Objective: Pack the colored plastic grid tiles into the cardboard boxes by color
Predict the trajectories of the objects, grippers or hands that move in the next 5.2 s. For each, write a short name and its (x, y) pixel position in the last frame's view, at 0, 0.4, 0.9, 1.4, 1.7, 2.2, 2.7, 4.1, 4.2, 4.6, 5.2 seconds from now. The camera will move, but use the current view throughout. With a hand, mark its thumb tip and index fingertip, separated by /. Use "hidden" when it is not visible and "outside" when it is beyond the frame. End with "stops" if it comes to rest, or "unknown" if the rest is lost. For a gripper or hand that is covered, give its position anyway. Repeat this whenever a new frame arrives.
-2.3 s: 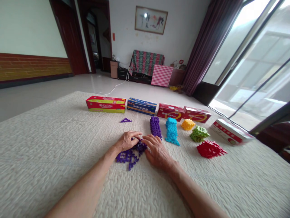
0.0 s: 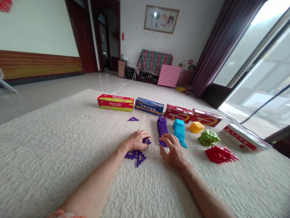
purple square grid tile: (146, 141) (142, 141) (142, 142) (142, 142) (148, 138) (166, 143) hidden hidden hidden hidden hidden
purple square grid tile: hidden (136, 142) (136, 142) (136, 142) (136, 142) (136, 142) (137, 142) (162, 148) (163, 148) (163, 146) (165, 145)
left hand: (147, 145)/(153, 139) (145, 133)/(146, 128) (142, 127)/(143, 125) (143, 127)/(143, 126) (143, 128)/(143, 127) (144, 129)/(143, 128) (143, 129)/(142, 128) (160, 147)/(164, 145) (160, 147)/(165, 145) (159, 148)/(164, 142) (161, 147)/(164, 142)
right hand: (162, 147)/(159, 140) (151, 151)/(145, 142) (145, 147)/(138, 141) (146, 142)/(142, 139) (154, 139)/(150, 136) (173, 146)/(168, 139) (172, 145)/(170, 138) (169, 153)/(166, 150) (168, 152)/(167, 148) (168, 151)/(167, 146) (170, 151)/(170, 147)

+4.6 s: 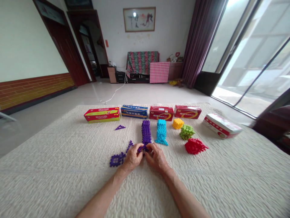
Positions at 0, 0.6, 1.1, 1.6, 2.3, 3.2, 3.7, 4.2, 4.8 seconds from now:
purple square grid tile: (116, 160) (116, 160) (116, 160) (116, 160) (116, 160) (117, 150) (140, 149) (146, 149) hidden
left hand: (141, 151)/(144, 145) (142, 150)/(144, 145) (143, 147)/(144, 143) (143, 147)/(143, 142) (114, 150)/(118, 146) (118, 152)/(119, 144) (141, 153)/(139, 142) (140, 149)/(143, 144) (131, 145)/(133, 139)
right hand: (148, 153)/(146, 149) (150, 152)/(149, 149) (152, 148)/(150, 144) (151, 147)/(151, 143) (145, 154)/(140, 152) (132, 151)/(128, 148) (144, 153)/(145, 149) (151, 150)/(150, 146) (154, 148)/(152, 144)

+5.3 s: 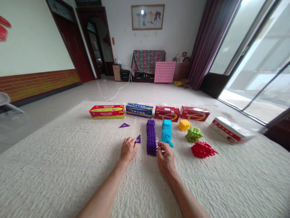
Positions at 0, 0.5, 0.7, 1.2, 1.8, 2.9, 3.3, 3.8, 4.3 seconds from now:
purple triangular grid tile: hidden hidden hidden hidden (142, 147) (149, 152) (151, 154) (151, 157) (149, 156)
purple triangular grid tile: (138, 140) (140, 138) (150, 146) (151, 150) (149, 155) hidden hidden hidden hidden
left hand: (136, 143)/(137, 140) (134, 140)/(137, 140) (143, 145)/(146, 145) (147, 151)/(150, 149) (141, 146)/(143, 140) (147, 151)/(149, 150) (148, 154)/(151, 151) (146, 150)/(148, 146) (126, 130)/(129, 127)
right hand: (160, 148)/(157, 144) (160, 147)/(157, 144) (156, 147)/(154, 142) (156, 153)/(153, 149) (157, 152)/(154, 148) (155, 150)/(155, 155) (158, 147)/(156, 150) stops

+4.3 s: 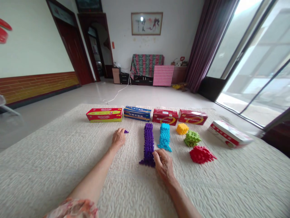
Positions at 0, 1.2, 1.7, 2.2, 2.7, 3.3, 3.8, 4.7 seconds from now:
red and yellow-green cardboard box: (105, 115) (105, 115) (105, 115) (105, 115) (105, 115) (105, 115) (103, 114) (111, 150)
purple triangular grid tile: (125, 131) (152, 152) (148, 158) (149, 161) (146, 163) hidden hidden hidden
left hand: (124, 134)/(127, 130) (150, 154)/(154, 151) (145, 156)/(148, 157) (142, 159)/(146, 160) (142, 159)/(145, 160) (120, 141)/(125, 138) (105, 119)/(107, 117) (106, 156)/(109, 147)
right hand: (155, 152)/(153, 156) (155, 154)/(153, 153) (151, 159)/(148, 155) (151, 161)/(148, 156) (151, 160)/(149, 154) (145, 152)/(141, 148) (120, 135)/(116, 127) (124, 160)/(124, 162)

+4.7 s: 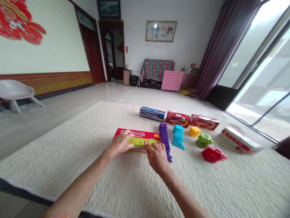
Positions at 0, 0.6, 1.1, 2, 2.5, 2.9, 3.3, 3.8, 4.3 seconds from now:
left hand: (132, 144)/(134, 138) (129, 144)/(138, 134) unknown
right hand: (148, 149)/(147, 151) (150, 151)/(148, 151) (152, 152)/(149, 153) (152, 153)/(148, 154) (152, 152)/(149, 154) (152, 151)/(149, 152) (153, 148)/(150, 148) (158, 145)/(155, 142) (175, 144)/(172, 142)

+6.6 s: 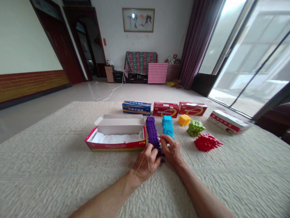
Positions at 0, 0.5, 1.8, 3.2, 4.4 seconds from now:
left hand: (159, 157)/(158, 156) (160, 158)/(161, 156) (152, 169)/(157, 157) (151, 165)/(153, 159) (155, 164)/(155, 149)
right hand: (162, 139)/(158, 138) (164, 137)/(161, 136) (164, 139)/(159, 138) (165, 140)/(162, 139) (164, 158)/(161, 155)

